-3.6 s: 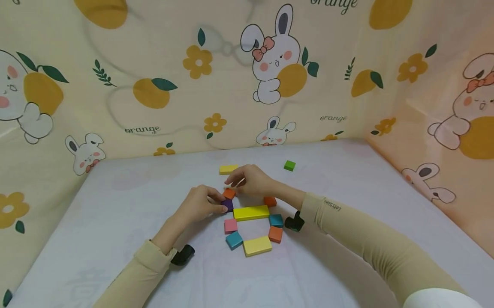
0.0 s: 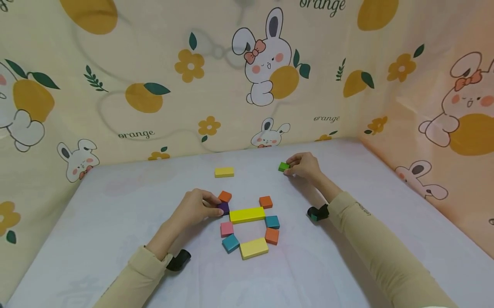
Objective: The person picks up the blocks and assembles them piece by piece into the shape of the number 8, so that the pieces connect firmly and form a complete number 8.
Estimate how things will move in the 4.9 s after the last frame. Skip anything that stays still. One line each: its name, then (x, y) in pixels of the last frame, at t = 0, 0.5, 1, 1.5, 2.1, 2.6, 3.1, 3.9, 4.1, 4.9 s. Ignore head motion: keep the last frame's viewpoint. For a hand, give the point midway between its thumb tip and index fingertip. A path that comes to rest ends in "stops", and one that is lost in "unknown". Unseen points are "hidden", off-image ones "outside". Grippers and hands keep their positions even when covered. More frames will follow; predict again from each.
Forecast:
green cube block: (284, 168) (276, 169) (263, 183) (259, 188) (258, 191) stops
right hand: (290, 168) (282, 168) (269, 181) (265, 186) (262, 187) (262, 188) (261, 189) (261, 189) (260, 184) (238, 159)

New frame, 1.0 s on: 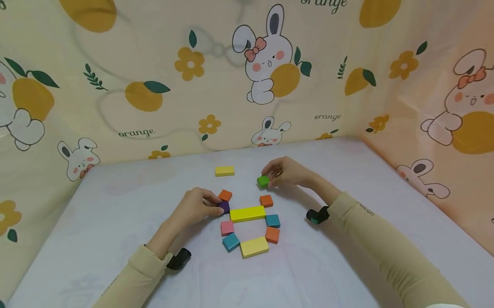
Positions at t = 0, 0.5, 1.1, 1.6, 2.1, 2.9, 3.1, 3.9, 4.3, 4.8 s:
green cube block: (263, 182) (259, 187) (258, 190) stops
right hand: (269, 179) (266, 185) (263, 186) (263, 187) (262, 188) (261, 188) (261, 183) (239, 158) (236, 161) (234, 167)

